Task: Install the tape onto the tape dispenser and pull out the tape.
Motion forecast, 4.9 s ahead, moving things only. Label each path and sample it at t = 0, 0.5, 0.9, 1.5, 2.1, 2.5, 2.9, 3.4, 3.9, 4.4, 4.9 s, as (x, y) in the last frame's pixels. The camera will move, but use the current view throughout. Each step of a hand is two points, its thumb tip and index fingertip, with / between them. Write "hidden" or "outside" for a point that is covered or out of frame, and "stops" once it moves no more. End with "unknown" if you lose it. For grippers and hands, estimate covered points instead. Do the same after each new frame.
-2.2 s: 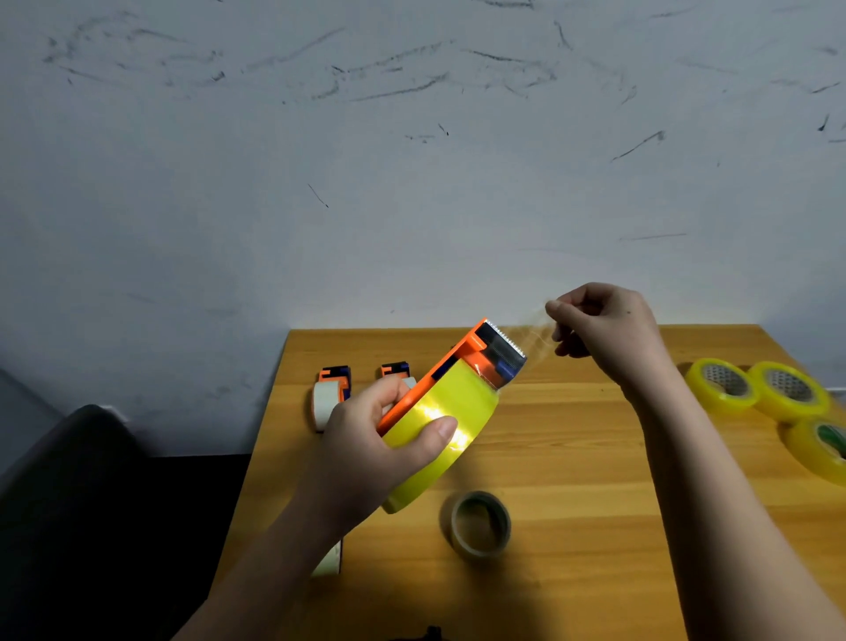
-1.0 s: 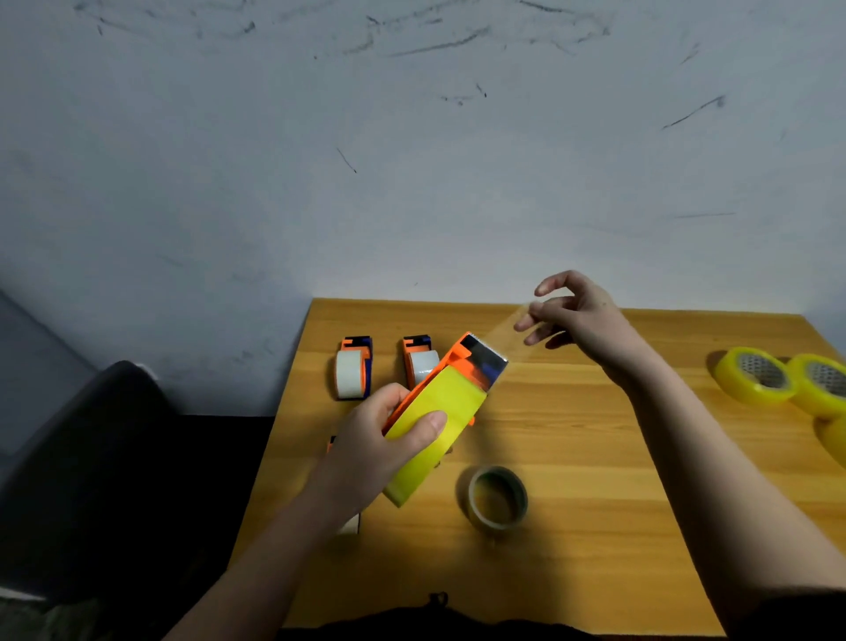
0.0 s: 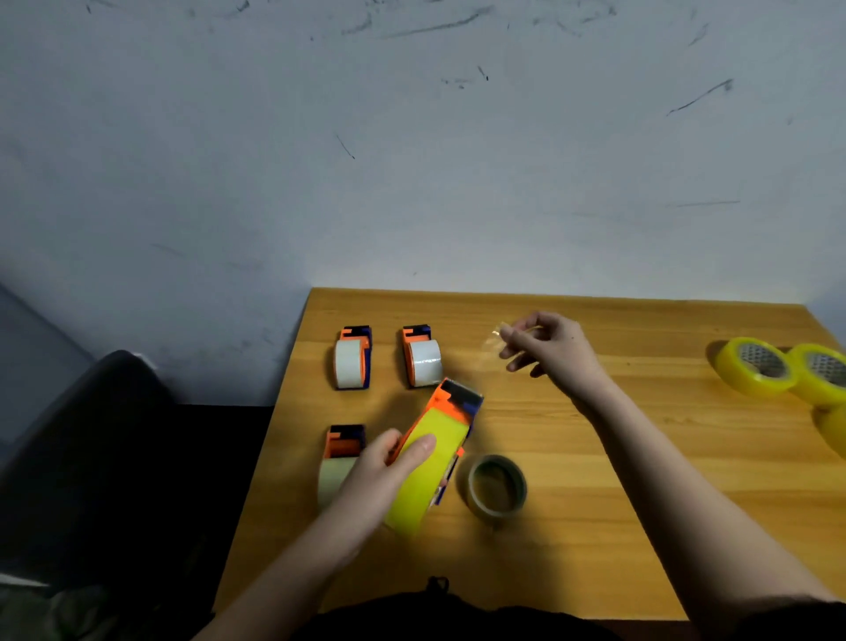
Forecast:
orange and blue tape dispenser with yellow tape roll: (434, 453) (421, 500) (421, 486) (424, 482) (426, 469) (426, 465) (426, 461) (423, 446) (421, 443) (409, 464) (414, 467)
left hand: (436, 437)/(426, 454) (434, 457)/(424, 489) (438, 468)/(423, 494) (434, 470)/(414, 500) (440, 458)/(422, 473) (418, 453)/(423, 455) (409, 447)/(419, 432) (423, 432)/(417, 437) (420, 440)/(404, 449) (418, 450)/(408, 464) (423, 458)/(413, 459)
right hand: (503, 328)/(511, 334) (468, 385)/(473, 395) (475, 400)/(478, 412) (474, 401)/(481, 412) (462, 349)/(470, 363) (470, 333)/(474, 342) (466, 331)/(464, 340) (512, 314)/(510, 321) (515, 323)/(508, 335) (482, 336)/(480, 348) (479, 340)/(477, 347)

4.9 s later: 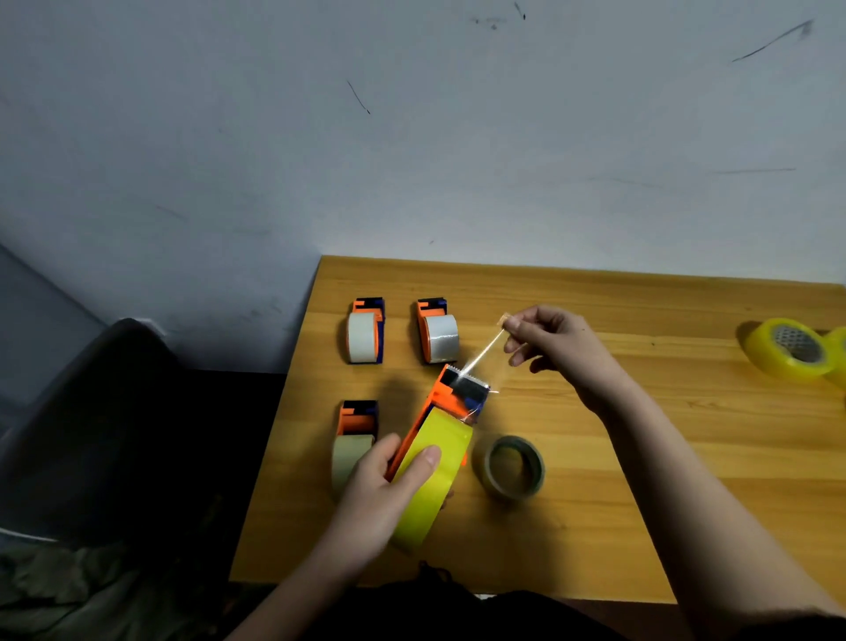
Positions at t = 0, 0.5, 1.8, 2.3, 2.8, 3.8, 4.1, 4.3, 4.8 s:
orange and blue tape dispenser with yellow tape roll: (435, 456) (438, 502) (435, 481) (436, 485) (438, 485) (436, 481) (435, 483) stops
left hand: (447, 449)/(432, 446) (445, 474)/(440, 488) (449, 453)/(454, 432) (454, 457)/(453, 446) (453, 450)/(456, 447) (456, 443)/(446, 440) (454, 447)/(457, 430) (455, 448)/(458, 438) (457, 452)/(445, 448)
right hand: (506, 321)/(503, 329) (462, 374)/(472, 380) (453, 394)/(459, 383) (464, 394)/(468, 393) (460, 393)/(467, 390) (436, 393)/(444, 389) (434, 394)/(443, 392) (433, 393)/(441, 395) (422, 392)/(434, 398)

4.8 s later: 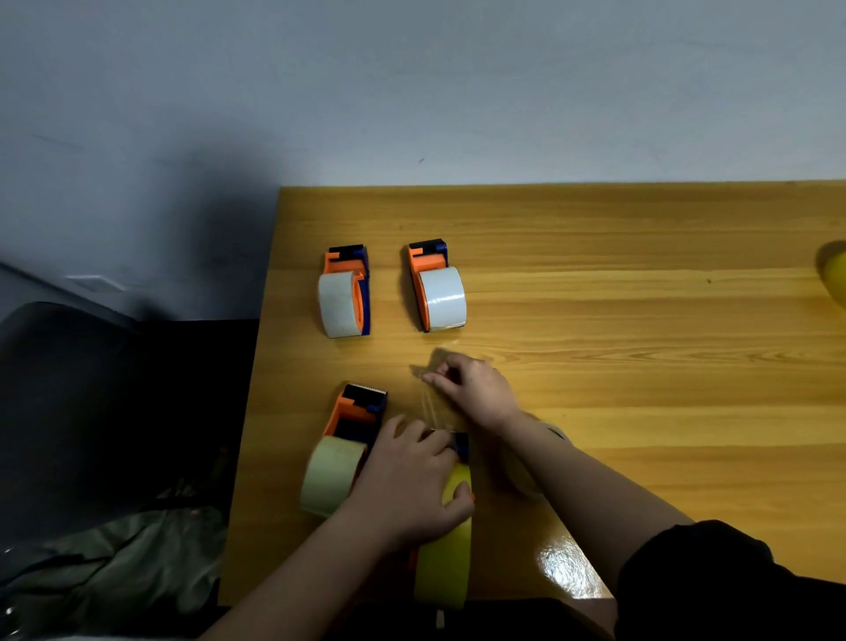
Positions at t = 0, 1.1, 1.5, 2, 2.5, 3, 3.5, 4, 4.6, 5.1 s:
orange and blue tape dispenser with yellow tape roll: (443, 517) (441, 515) (443, 517) (443, 516) (431, 487) (435, 466) (429, 482) (398, 481) (405, 492) (434, 510)
left hand: (473, 480)/(456, 451) (471, 477)/(463, 448) (469, 478)/(467, 442) (471, 487)/(406, 464) (452, 497)/(443, 493) (445, 515)/(439, 453) (433, 523)/(432, 482) (399, 540)/(412, 461) (417, 549)/(417, 476) (441, 630)/(433, 468)
right hand: (422, 374)/(438, 376) (434, 377)/(446, 369) (435, 375)/(449, 367) (453, 371)/(462, 372) (464, 366)/(473, 378) (534, 290)/(542, 314) (581, 276)/(582, 302) (608, 264)/(603, 299) (657, 278)/(628, 313) (587, 321)/(556, 296)

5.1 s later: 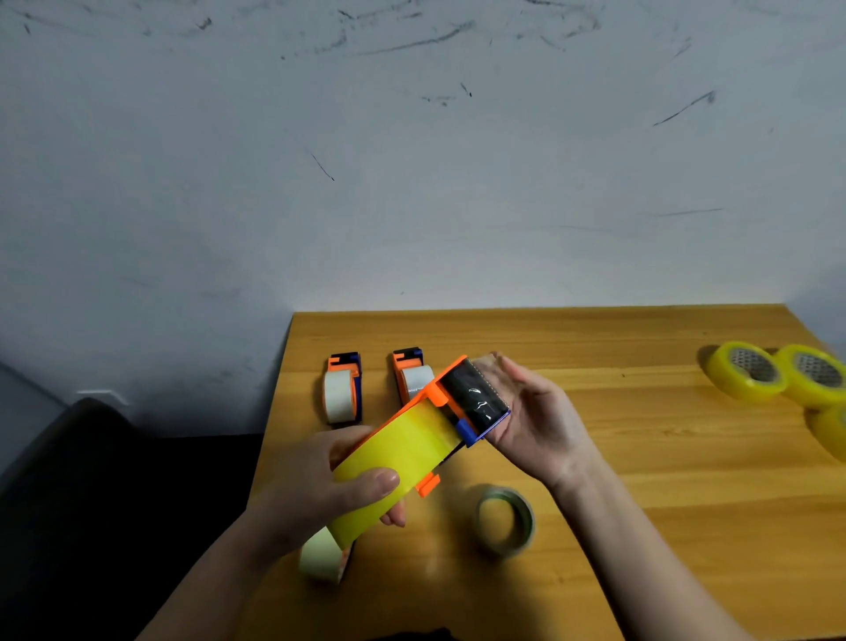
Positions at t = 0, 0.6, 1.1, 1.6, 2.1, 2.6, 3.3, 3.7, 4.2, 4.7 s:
orange and blue tape dispenser with yellow tape roll: (411, 451) (409, 441) (406, 434) (415, 429) (420, 430) (412, 421) (406, 414) stops
left hand: (414, 475)/(411, 449) (414, 461)/(411, 440) (408, 458)/(409, 433) (413, 441)/(414, 418) (419, 438)/(423, 420) (411, 430)/(412, 412) (406, 420)/(412, 412) (409, 421)/(417, 412) (417, 421)/(415, 419) (405, 417)/(410, 414)
right hand: (486, 358)/(477, 354) (506, 350)/(491, 341) (485, 375)/(478, 336) (503, 325)/(497, 325) (509, 323)/(516, 319) (493, 329)/(507, 330) (490, 329)/(488, 334) (521, 302)/(486, 325) (479, 336)/(485, 338) (471, 354)/(481, 346)

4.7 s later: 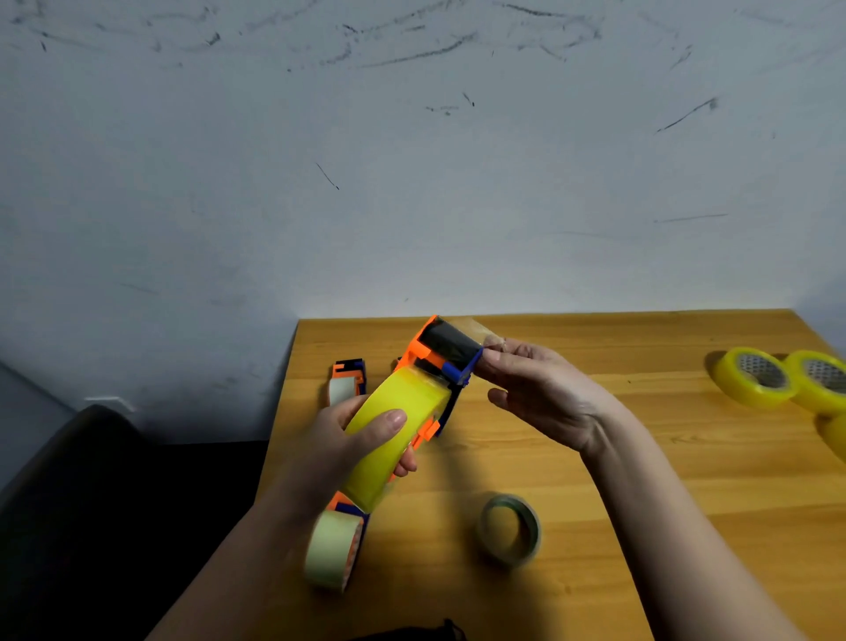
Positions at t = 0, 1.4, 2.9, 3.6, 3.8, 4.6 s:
left hand: (408, 423)/(413, 420) (422, 431)/(426, 423) (430, 424)/(429, 427) (429, 422)/(430, 425) (433, 421)/(429, 420) (425, 422)/(431, 414)
right hand: (475, 360)/(484, 352) (491, 321)/(505, 299) (503, 333)/(498, 319) (496, 358)/(492, 355) (489, 354)/(490, 337) (491, 351)/(492, 325)

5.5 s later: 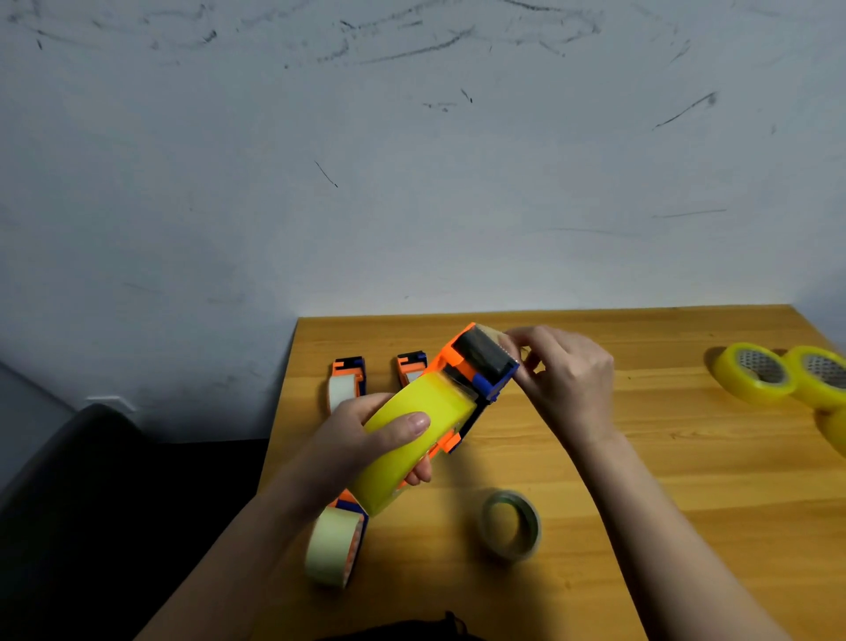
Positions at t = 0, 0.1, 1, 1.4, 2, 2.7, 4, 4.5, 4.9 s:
orange and blue tape dispenser with yellow tape roll: (426, 422) (425, 415) (426, 412) (421, 398) (437, 406) (441, 420) (441, 517) (441, 534) (441, 529)
left hand: (433, 424)/(432, 430) (431, 419)/(431, 424) (420, 399)/(430, 403) (415, 363)/(436, 403) (437, 369)/(457, 409) (446, 382)/(466, 415) (440, 507)/(442, 493) (434, 517)/(434, 504) (434, 508)/(435, 500)
right hand: (508, 328)/(512, 340) (505, 329)/(508, 339) (497, 336)/(496, 324) (511, 331)/(467, 318) (511, 313)/(454, 320) (489, 322)/(446, 342) (442, 503)/(433, 504) (437, 514)/(432, 520) (435, 503)/(433, 512)

